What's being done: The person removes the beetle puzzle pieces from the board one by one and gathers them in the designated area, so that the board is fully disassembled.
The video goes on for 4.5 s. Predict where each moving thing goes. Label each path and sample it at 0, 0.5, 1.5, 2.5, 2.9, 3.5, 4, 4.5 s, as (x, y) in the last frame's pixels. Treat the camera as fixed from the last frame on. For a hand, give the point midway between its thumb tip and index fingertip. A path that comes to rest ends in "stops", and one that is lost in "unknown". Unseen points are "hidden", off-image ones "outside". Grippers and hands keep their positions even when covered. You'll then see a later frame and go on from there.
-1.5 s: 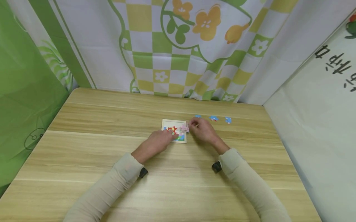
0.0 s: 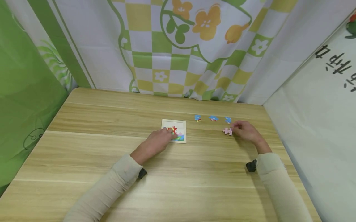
right hand: (233, 128) (232, 128) (233, 127) (196, 129) (185, 129) (181, 130) (179, 128) (178, 127)

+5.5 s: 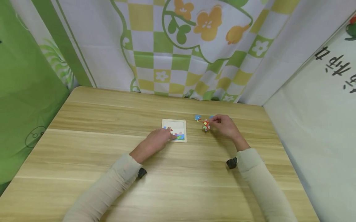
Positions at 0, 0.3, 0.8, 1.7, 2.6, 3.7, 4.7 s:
red yellow-spotted puzzle piece: (206, 126) (212, 126) stops
right hand: (211, 123) (217, 123) (220, 126) (221, 126) (217, 123) (178, 128) (175, 129)

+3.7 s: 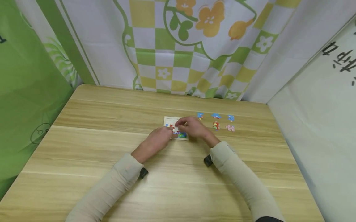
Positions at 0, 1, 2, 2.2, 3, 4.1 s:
blue and red puzzle piece: (169, 126) (169, 126) (171, 125) (174, 125) (193, 124) (200, 124)
right hand: (180, 126) (177, 127) (177, 126) (181, 125) (200, 124) (206, 124)

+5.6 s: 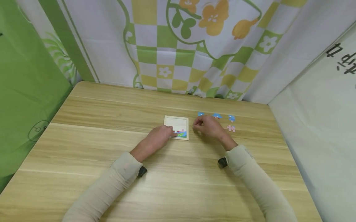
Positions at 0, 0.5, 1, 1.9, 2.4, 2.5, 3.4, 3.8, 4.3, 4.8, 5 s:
blue and green corner puzzle piece: (184, 134) (184, 134) (183, 134) (183, 134) (183, 134) (183, 134) (183, 134) (190, 134) (204, 133) (218, 135) (223, 137)
right hand: (196, 126) (189, 134) (188, 135) (188, 135) (188, 135) (188, 135) (189, 131) (196, 130) (210, 131) (223, 132) (229, 133)

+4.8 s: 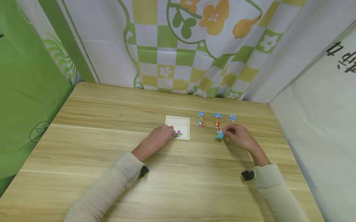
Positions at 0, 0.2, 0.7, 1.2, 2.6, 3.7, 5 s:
blue and green corner puzzle piece: (219, 135) (224, 136) (231, 137) (234, 138) stops
left hand: (176, 134) (176, 134) (174, 134) (175, 134) (175, 134) (167, 136) (169, 137)
right hand: (224, 132) (229, 132) (236, 134) (238, 134) (236, 133) (184, 134) (182, 135)

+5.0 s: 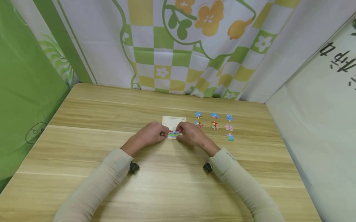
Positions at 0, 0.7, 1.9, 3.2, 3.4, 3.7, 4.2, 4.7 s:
green and purple puzzle piece: (174, 134) (174, 134) (202, 137) (214, 136) stops
left hand: (166, 137) (167, 137) (169, 136) (169, 137) (169, 137) (168, 137) (169, 135) (167, 128)
right hand: (179, 135) (180, 131) (209, 133) (219, 133) (219, 133) (218, 132) (205, 133) (182, 132)

